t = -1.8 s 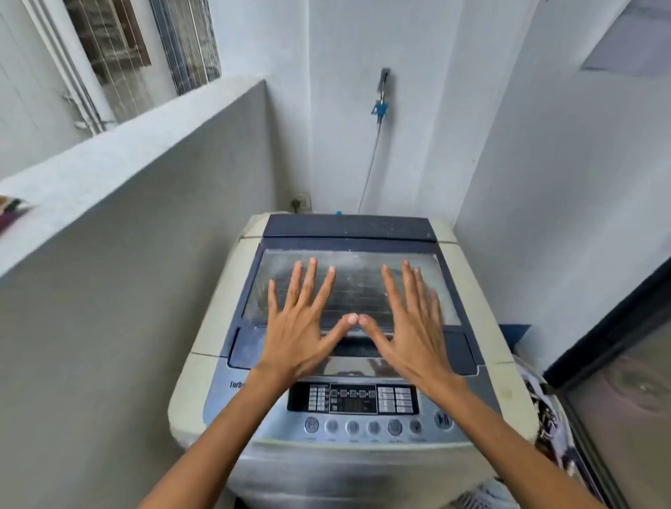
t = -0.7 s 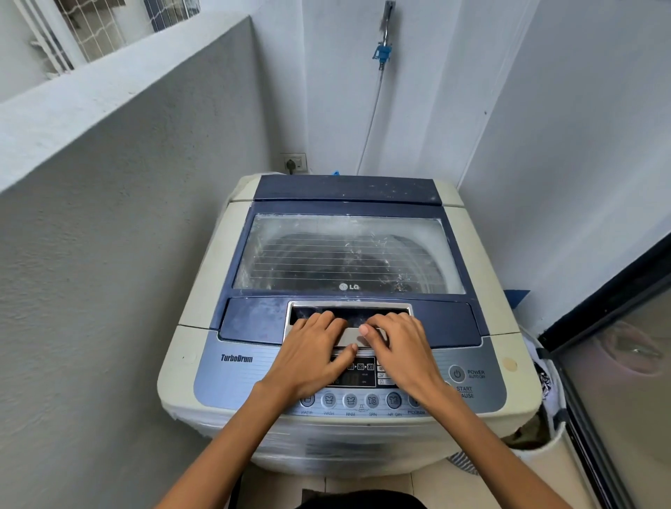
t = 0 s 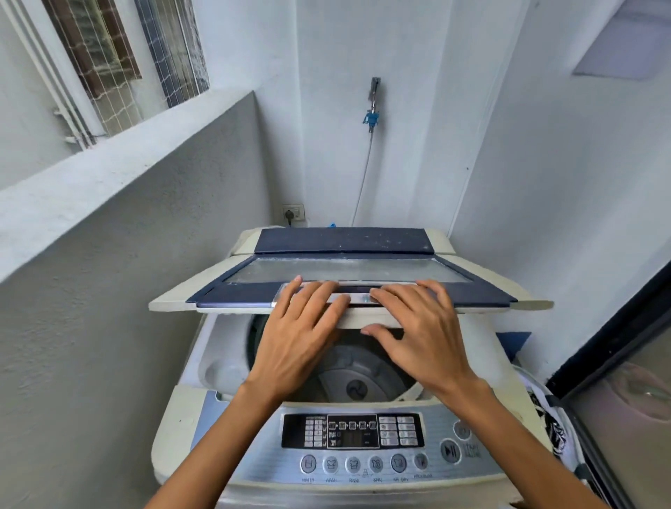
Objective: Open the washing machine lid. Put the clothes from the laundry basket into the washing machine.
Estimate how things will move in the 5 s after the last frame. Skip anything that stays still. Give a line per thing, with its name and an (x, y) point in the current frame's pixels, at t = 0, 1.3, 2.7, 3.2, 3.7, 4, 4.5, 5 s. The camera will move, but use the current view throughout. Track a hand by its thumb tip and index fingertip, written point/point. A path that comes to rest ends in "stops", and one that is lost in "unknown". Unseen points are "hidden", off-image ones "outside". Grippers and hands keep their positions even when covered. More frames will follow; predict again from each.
washing machine lid: (349, 276) (345, 191) (344, 199) stops
left hand: (330, 318)/(339, 288) (343, 119)/(347, 94) (349, 217)/(335, 177) (345, 388)/(333, 339) (357, 414)/(350, 378) (407, 410)/(393, 369) (574, 416)/(539, 375) (571, 407)/(546, 372)
right hand: (365, 325)/(373, 293) (359, 114)/(361, 87) (360, 225)/(376, 185) (353, 396)/(368, 347) (367, 421)/(372, 377) (417, 416)/(420, 372) (596, 430)/(574, 388) (594, 408)/(579, 377)

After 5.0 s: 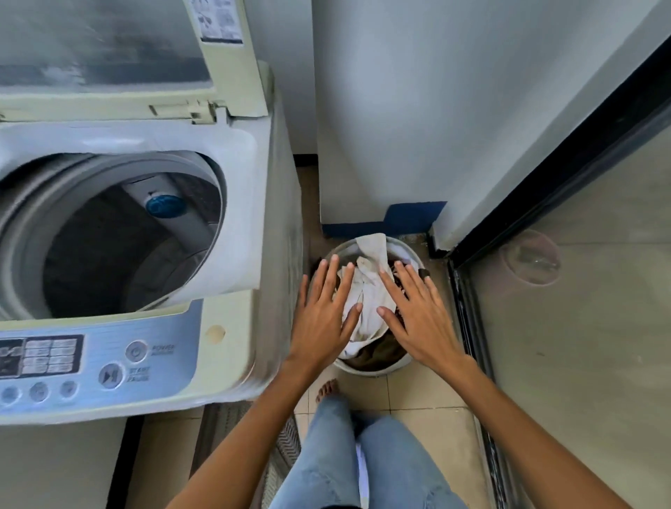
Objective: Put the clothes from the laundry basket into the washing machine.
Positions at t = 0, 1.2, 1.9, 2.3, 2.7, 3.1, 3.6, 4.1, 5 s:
white garment: (367, 294) (358, 301) (372, 263) (322, 177) (127, 141) (65, 145) (141, 275) stops
left hand: (358, 301)/(347, 263) (352, 323)/(347, 294) (364, 287)/(361, 248) (303, 231)/(297, 169) (107, 194)/(59, 113) (59, 191)/outside (137, 211)/(113, 161) (227, 177)/(201, 122) (383, 284)/(366, 258)
right hand: (379, 303)/(386, 267) (370, 299)/(359, 286) (389, 254)/(380, 236) (336, 178)/(322, 150) (117, 136)/(82, 90) (45, 135)/(26, 102) (143, 187)/(137, 173) (229, 163)/(216, 145) (399, 281)/(393, 269)

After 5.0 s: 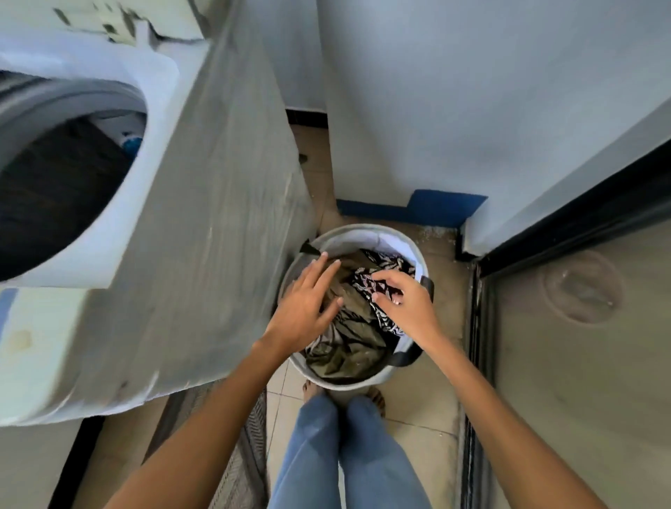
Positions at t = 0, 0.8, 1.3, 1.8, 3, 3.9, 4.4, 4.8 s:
olive green garment: (348, 334) (345, 325) (356, 321) (350, 288) (22, 63) (152, 220) (152, 220) hidden
left hand: (345, 296)/(336, 256) (332, 304)/(348, 282) (331, 297)/(347, 283) (304, 282)/(321, 255) unknown
right hand: (373, 295)/(369, 277) (368, 339)/(356, 318) (388, 333)/(377, 315) (394, 295)/(379, 276) unknown

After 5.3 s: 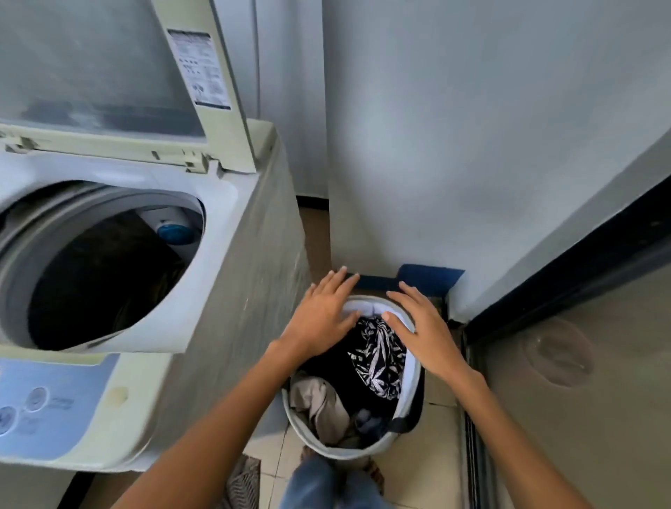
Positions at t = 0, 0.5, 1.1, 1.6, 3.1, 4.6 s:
black and white patterned garment: (377, 355) (377, 355) (387, 356) (388, 363) (333, 282) outside
left hand: (359, 308)/(356, 269) (358, 366)/(366, 338) (378, 367)/(398, 339) (381, 365)/(398, 342) (321, 317)/(314, 277) outside
right hand: (384, 313)/(384, 288) (380, 351)/(389, 340) (372, 369)/(405, 348) (386, 373)/(400, 362) (344, 320)/(348, 288) (5, 263)/(16, 236)

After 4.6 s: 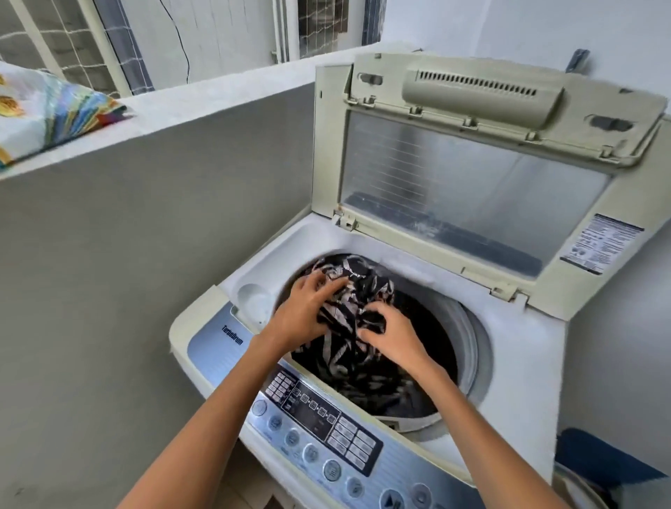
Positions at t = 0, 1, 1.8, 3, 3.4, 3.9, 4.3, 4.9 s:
black and white patterned garment: (351, 315) (349, 377) stops
left hand: (326, 324)/(345, 274) (525, 384)/(510, 324) outside/(576, 489) outside outside outside/(591, 508) outside (594, 371)/(598, 339)
right hand: (357, 329)/(362, 306) (531, 372)/(531, 343) outside outside outside outside outside outside

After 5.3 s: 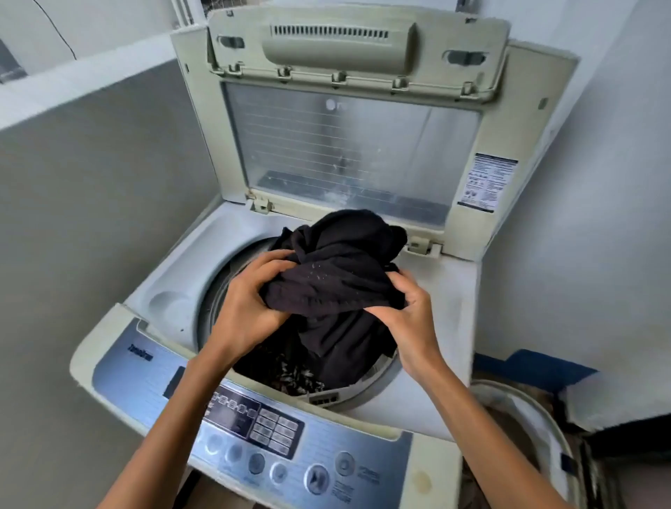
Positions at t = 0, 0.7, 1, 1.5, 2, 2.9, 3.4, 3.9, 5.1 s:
black garment: (335, 289) (317, 366) (317, 366) (317, 366) hidden hidden hidden hidden hidden
large taupe cloth: (514, 436) (514, 436) (514, 436) (514, 436) (514, 436) (479, 466) (468, 470) (480, 472) (625, 462)
left hand: (305, 294)/(306, 264) (317, 336)/(325, 282) (360, 333)/(370, 278) (551, 391)/(556, 326) (549, 449)/(534, 398) (470, 480)/(466, 418) (453, 456)/(465, 427) (448, 461)/(474, 436) (555, 437)/(602, 402)
right hand: (352, 298)/(360, 275) (344, 322)/(359, 293) (380, 319)/(390, 284) (559, 380)/(558, 337) (599, 460)/(593, 434) (489, 465)/(509, 433) (483, 468)/(500, 440) (506, 478)/(513, 453) (635, 477)/(654, 434)

